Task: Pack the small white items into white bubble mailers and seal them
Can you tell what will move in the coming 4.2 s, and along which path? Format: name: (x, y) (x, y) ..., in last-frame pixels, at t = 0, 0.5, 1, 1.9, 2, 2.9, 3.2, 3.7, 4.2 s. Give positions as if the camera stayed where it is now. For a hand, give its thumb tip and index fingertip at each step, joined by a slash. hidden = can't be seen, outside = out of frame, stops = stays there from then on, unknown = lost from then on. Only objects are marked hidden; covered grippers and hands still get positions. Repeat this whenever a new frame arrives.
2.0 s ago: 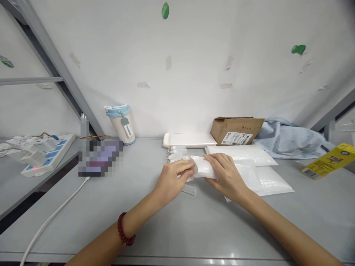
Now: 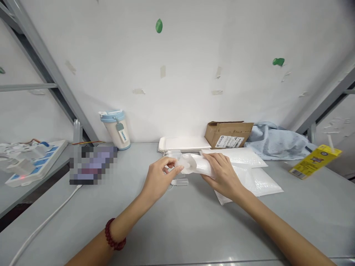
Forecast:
white bubble mailer: (217, 170) (217, 173) (216, 175) (210, 174) (215, 166) (215, 175) (214, 174) (214, 174) (215, 170)
small white keyring item: (177, 174) (177, 174) (177, 174) (177, 174) (177, 174) (176, 172) (176, 171) (175, 172) (173, 161)
left hand: (182, 165)/(179, 166) (184, 171)/(186, 163) (186, 175)/(176, 163) (179, 167)/(176, 172) (175, 166)/(174, 164) (169, 175)/(175, 167) (168, 176)/(175, 168) (168, 175)/(172, 174) (169, 164)/(168, 163)
right hand: (204, 171)/(201, 155) (203, 176)/(198, 160) (202, 180)/(195, 164) (204, 177)/(196, 162) (208, 170)/(203, 156) (209, 180)/(198, 167) (209, 179)/(199, 166) (208, 179)/(198, 166) (208, 176)/(200, 162)

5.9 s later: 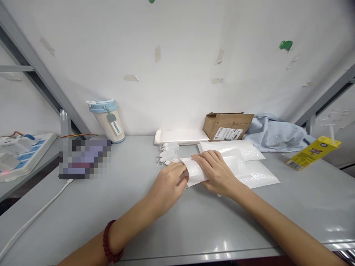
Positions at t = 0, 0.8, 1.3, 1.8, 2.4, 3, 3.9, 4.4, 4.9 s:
white bubble mailer: (213, 166) (212, 167) (214, 165) (214, 164) (213, 164) (210, 161) (228, 161) (236, 148) (247, 144)
left hand: (184, 176)/(189, 180) (188, 179)/(190, 190) (182, 174)/(193, 178) (179, 169)/(190, 166) (179, 161)/(178, 154) (177, 153)/(179, 170) (182, 171)/(191, 170) (198, 156)/(195, 161) (218, 150)/(217, 149)
right hand: (201, 173)/(191, 158) (198, 174)/(190, 159) (201, 171)/(193, 155) (202, 169)/(195, 153) (203, 168)/(195, 154) (204, 164)/(191, 158) (206, 167)/(196, 166) (208, 156)/(208, 152) (218, 144)/(217, 143)

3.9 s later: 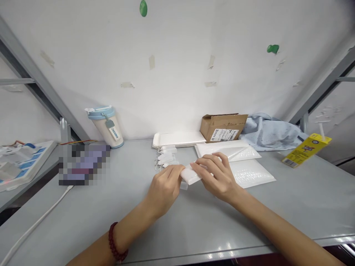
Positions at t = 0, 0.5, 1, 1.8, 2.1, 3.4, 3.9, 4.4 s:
white bubble mailer: (215, 162) (214, 148) (232, 145) (234, 144) (233, 144) (230, 144) stops
white bubble mailer: (179, 137) (179, 137) (179, 137) (184, 137) (183, 136) (190, 147) (192, 152) (207, 175)
left hand: (178, 173)/(187, 172) (193, 158)/(192, 163) (214, 152)/(212, 151) (179, 143)/(180, 144) (178, 139)/(180, 140) (154, 145)/(155, 143) (163, 152)/(164, 154) (181, 169)/(181, 169)
right hand: (201, 168)/(192, 168) (204, 157)/(203, 154) (214, 145)/(214, 144) (211, 146)/(213, 145) (209, 148)/(211, 148) (217, 150)/(208, 154) (211, 157)/(205, 159) (191, 192)/(188, 172)

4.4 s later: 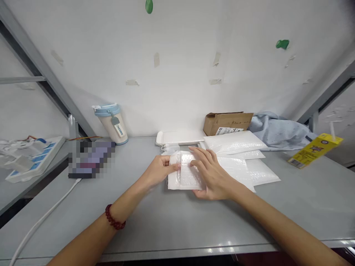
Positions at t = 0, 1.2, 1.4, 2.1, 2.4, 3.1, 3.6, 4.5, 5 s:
white bubble mailer: (210, 172) (208, 173) (210, 169) (219, 160) (219, 161) (208, 172) (222, 160) (213, 170) (215, 176)
small white keyring item: (183, 182) (183, 182) (183, 182) (184, 188) (186, 181) (178, 170) hidden hidden hidden
small white keyring item: (180, 173) (180, 173) (180, 173) (180, 173) (180, 173) (180, 173) (180, 174) (174, 158) (180, 172)
left hand: (184, 166)/(184, 166) (180, 161)/(172, 171) (176, 154)/(172, 169) (175, 188)/(175, 187) (175, 187)/(173, 189) (178, 168)/(171, 185) (173, 178)/(171, 181) (171, 156)/(169, 162) (182, 170)/(172, 182)
right hand: (194, 189)/(191, 169) (192, 181)/(187, 170) (198, 172)/(191, 162) (203, 161)/(200, 150) (203, 161)/(200, 150) (198, 177)/(187, 166) (208, 155)/(209, 144) (200, 170)/(193, 158) (199, 181)/(187, 168)

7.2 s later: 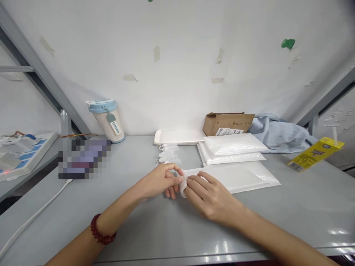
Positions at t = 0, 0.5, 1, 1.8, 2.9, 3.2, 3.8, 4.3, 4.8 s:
white bubble mailer: (218, 180) (229, 176) (242, 181) (244, 171) (253, 176) (253, 174) (255, 174) (255, 176) (263, 176)
white bubble mailer: (180, 136) (180, 136) (180, 136) (180, 136) (180, 136) (184, 136) (184, 136) (185, 131) (186, 141)
left hand: (185, 179)/(185, 179) (191, 184)/(184, 192) (198, 191)/(185, 200) (214, 180)/(205, 193) (216, 171)/(218, 180) (185, 142)/(187, 143) (182, 140)/(184, 142) (179, 129)/(182, 129) (189, 149)/(189, 153)
right hand: (190, 190)/(188, 193) (197, 187)/(187, 183) (204, 188)/(192, 181) (205, 158)/(206, 165) (212, 154)/(215, 160) (210, 152)/(215, 161) (209, 154)/(213, 162) (208, 153)/(212, 160) (211, 155)/(201, 144)

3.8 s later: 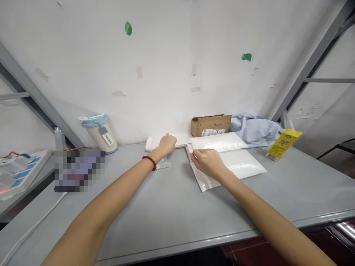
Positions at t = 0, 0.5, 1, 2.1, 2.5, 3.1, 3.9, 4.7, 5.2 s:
white bubble mailer: (173, 140) (172, 136) (170, 145) (193, 163) (196, 167) (197, 173) (199, 169) stops
small white keyring item: (163, 165) (163, 165) (163, 165) (163, 165) (163, 165) (163, 165) (163, 165) (155, 161) (163, 165)
left hand: (171, 145)/(173, 146) (167, 134)/(170, 134) (173, 152)/(175, 155) (167, 166)/(169, 164) (174, 176)/(173, 176) (167, 173)/(164, 177) (147, 165)/(145, 166) (148, 162)/(146, 166) (157, 164)/(157, 166)
right hand: (193, 154)/(198, 161) (192, 153)/(197, 160) (193, 154)/(184, 146) (187, 175)/(174, 155) (177, 196)/(169, 162) (181, 182)/(171, 165) (184, 171)/(178, 161) (184, 169)/(180, 155) (184, 169)/(179, 156)

